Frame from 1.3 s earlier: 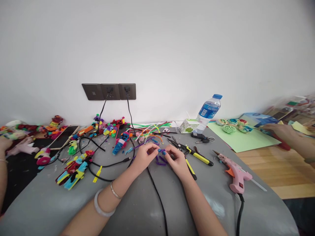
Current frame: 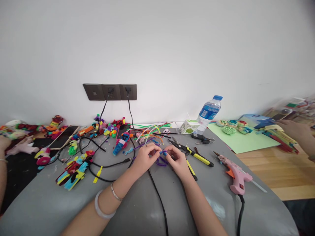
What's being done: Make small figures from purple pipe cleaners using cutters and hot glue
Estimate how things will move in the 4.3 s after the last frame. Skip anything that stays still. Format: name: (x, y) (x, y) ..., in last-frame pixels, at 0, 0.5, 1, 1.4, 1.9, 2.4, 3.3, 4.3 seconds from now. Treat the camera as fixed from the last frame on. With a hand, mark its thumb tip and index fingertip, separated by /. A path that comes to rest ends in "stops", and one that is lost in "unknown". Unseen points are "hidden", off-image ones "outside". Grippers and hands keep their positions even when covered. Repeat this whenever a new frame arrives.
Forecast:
purple pipe cleaner piece: (162, 152) (164, 152) (164, 152) (164, 153) (162, 152) (155, 151) (151, 150) (151, 149)
left hand: (159, 151)/(162, 153) (161, 152)/(162, 153) (161, 152)/(162, 153) (161, 153)/(163, 153) (160, 152)/(162, 151) (157, 150)/(160, 151) (153, 147)/(157, 148) (154, 147)/(156, 147)

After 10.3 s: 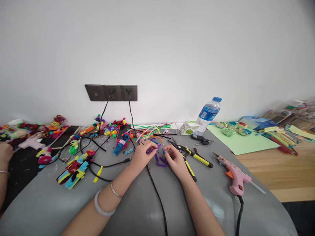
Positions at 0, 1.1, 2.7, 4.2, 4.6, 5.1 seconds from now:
purple pipe cleaner piece: (152, 149) (163, 151) (157, 146) (158, 145) stops
pink hot glue gun: (236, 176) (236, 176) (236, 174) (186, 163) stops
left hand: (155, 150)/(157, 149) (160, 153)/(160, 157) (155, 145)/(155, 145) (156, 146)/(156, 145) stops
right hand: (164, 152)/(163, 152) (164, 152)/(163, 153) (232, 183)/(246, 198) (180, 168)/(174, 170) (177, 168)/(172, 170) (178, 168)/(176, 178)

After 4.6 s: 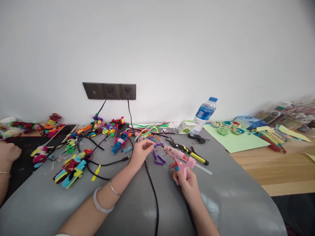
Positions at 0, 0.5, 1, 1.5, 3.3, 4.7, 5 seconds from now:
pink hot glue gun: (182, 161) (182, 160) (182, 160) (183, 160) hidden (230, 172) (230, 172)
yellow and black cutting pliers: (185, 149) (185, 149) (185, 149) (185, 149) (185, 149) (181, 151) (177, 152)
right hand: (175, 166)/(170, 168) (176, 165)/(174, 175) (175, 166)/(176, 180) (177, 165)/(173, 174) unknown

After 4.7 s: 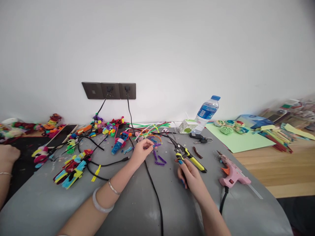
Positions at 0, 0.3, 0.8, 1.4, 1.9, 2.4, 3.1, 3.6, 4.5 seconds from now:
yellow and black cutting pliers: (182, 152) (177, 152) (176, 153) stops
right hand: (177, 161)/(177, 165) (175, 164)/(177, 170) (172, 165)/(176, 171) (171, 167)/(173, 170) stops

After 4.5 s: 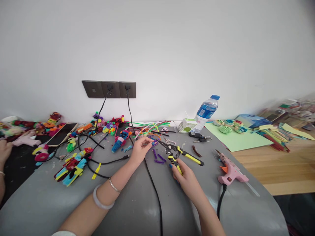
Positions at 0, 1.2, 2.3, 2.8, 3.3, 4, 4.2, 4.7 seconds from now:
yellow and black cutting pliers: (174, 152) (174, 152) (192, 150) (187, 154) (172, 158) stops
right hand: (170, 165)/(172, 168) (173, 164)/(176, 171) (182, 161)/(183, 163) (179, 157)/(177, 153) (178, 162)/(178, 163) (178, 163)/(176, 160) stops

